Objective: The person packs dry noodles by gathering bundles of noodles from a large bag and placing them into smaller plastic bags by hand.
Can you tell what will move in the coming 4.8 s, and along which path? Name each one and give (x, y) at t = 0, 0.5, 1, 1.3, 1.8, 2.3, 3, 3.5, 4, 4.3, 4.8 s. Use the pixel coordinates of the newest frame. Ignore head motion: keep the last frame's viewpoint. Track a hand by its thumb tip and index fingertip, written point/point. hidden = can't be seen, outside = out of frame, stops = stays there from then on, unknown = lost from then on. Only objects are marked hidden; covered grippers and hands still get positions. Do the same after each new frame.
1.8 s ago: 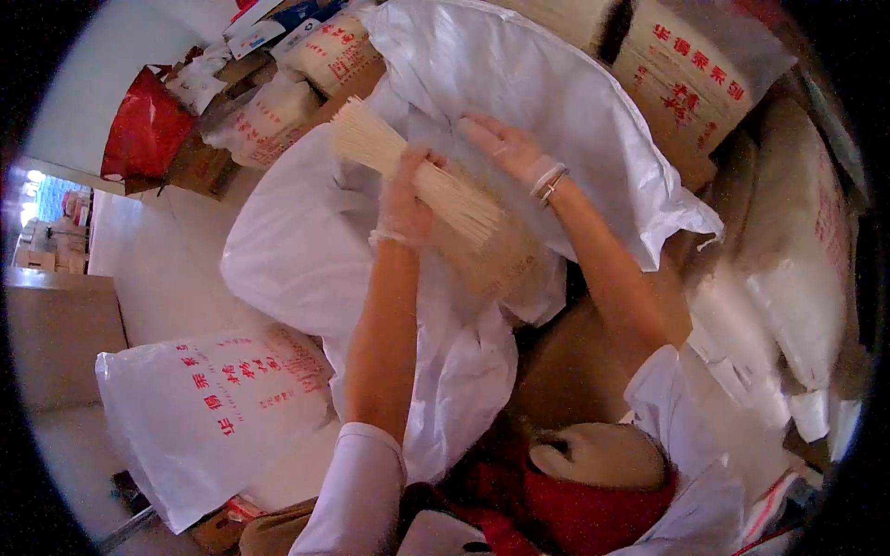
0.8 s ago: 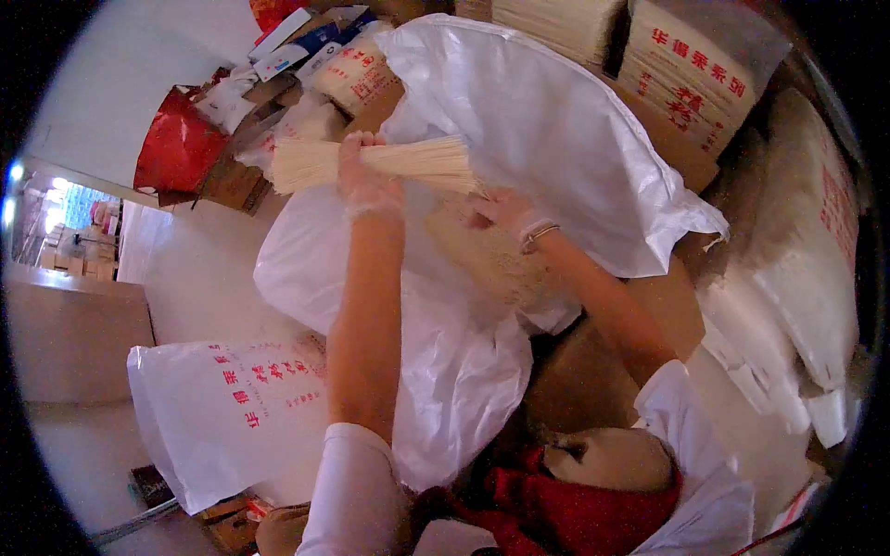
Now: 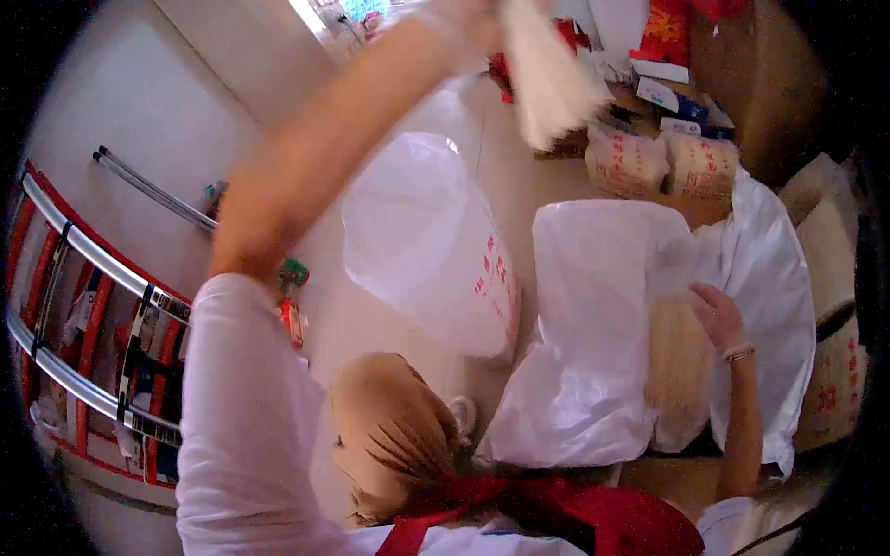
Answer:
bundle of dry noodles: (526, 28) (391, 156) (426, 196) (431, 207) hidden hidden hidden hidden hidden hidden hidden
left hand: outside (411, 143)/(405, 148) (439, 225)/(433, 232) (440, 229)/(438, 233) (414, 185)/(427, 183) (636, 325)/(638, 324) (670, 344)/(666, 350) (677, 354)/(665, 353) (687, 356)/(674, 354) (690, 355)/(681, 350) (681, 359)/(681, 354)
right hand: (695, 303)/(694, 287) (511, 159)/(504, 134) (564, 197)/(561, 184) (514, 180)/(514, 163) (704, 288)/(703, 298) (705, 340)/(709, 344) (699, 349)/(705, 349) (700, 349)/(702, 353) (699, 348)/(696, 354) (696, 350)/(692, 356) (703, 343)/(703, 343)

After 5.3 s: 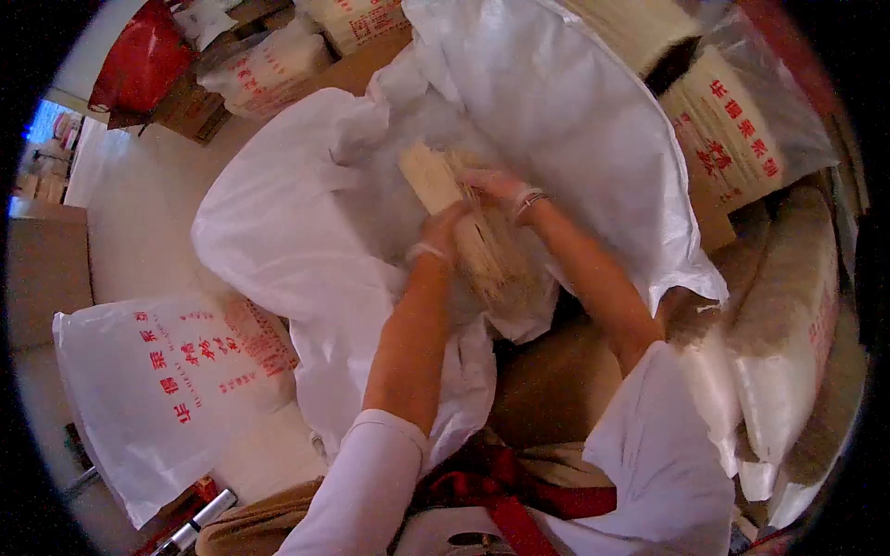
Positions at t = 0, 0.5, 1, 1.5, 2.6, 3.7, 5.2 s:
bundle of dry noodles: (459, 222) (467, 216) (457, 213) (443, 148) (428, 192) (414, 166) (487, 156)
left hand: (466, 204)/(465, 204) (472, 202)/(467, 192) (460, 188)/(464, 188) (463, 179)/(453, 162) (438, 195)/(435, 184) (432, 208)/(424, 198) (443, 198)/(481, 196)
right hand: (459, 178)/(454, 176) (460, 183)/(456, 168) (475, 142)/(474, 148) (429, 175)/(431, 142) (412, 209)/(421, 172) (398, 183)/(418, 153) (465, 119)/(457, 132)

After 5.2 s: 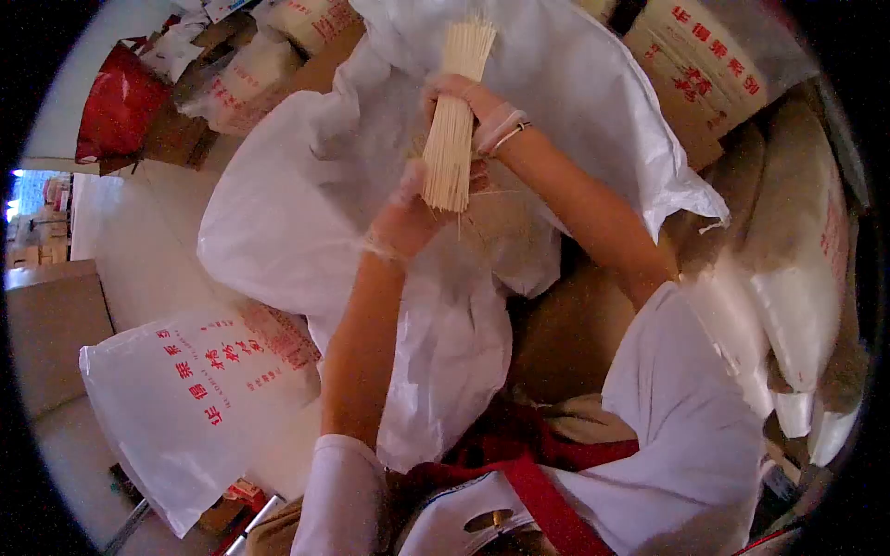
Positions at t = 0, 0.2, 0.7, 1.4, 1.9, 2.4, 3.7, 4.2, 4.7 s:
bundle of dry noodles: (456, 114) (454, 94) (452, 51) (409, 205) (412, 215) (414, 182) (126, 442) hidden hidden
white plastic bag with red lettering: (195, 400) (195, 400) (195, 400) (195, 400) (195, 400) (195, 400) (176, 390) (188, 374) (183, 379)
left hand: (420, 159)/(460, 153) (436, 178)/(458, 162) (455, 225)/(457, 220) (342, 159)/(377, 149) (413, 181)/(403, 176) (304, 157)/(300, 143) (115, 413)/(117, 416) (114, 396)/(115, 392) (90, 438)/(96, 425)
right hand: (428, 85)/(425, 98) (432, 56)/(430, 69) (420, 24)/(422, 38) (394, 223)/(401, 197) (398, 227)/(401, 187) (401, 207)/(407, 186) (132, 454)/(135, 436) (132, 425)/(148, 394) (52, 269)/(72, 266)

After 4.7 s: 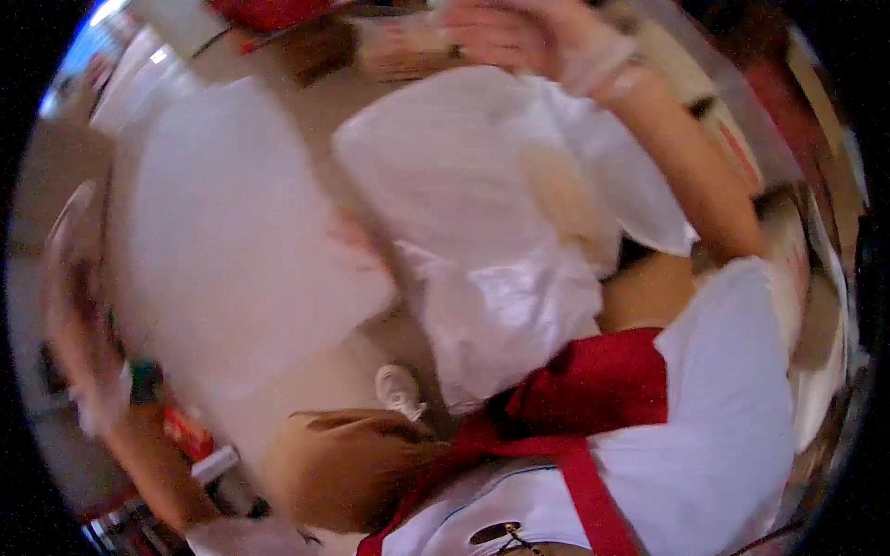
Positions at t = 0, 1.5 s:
left hand: (109, 235)/(123, 231) (530, 191)/(525, 198)
right hand: outside/(430, 10) (543, 182)/(538, 182)

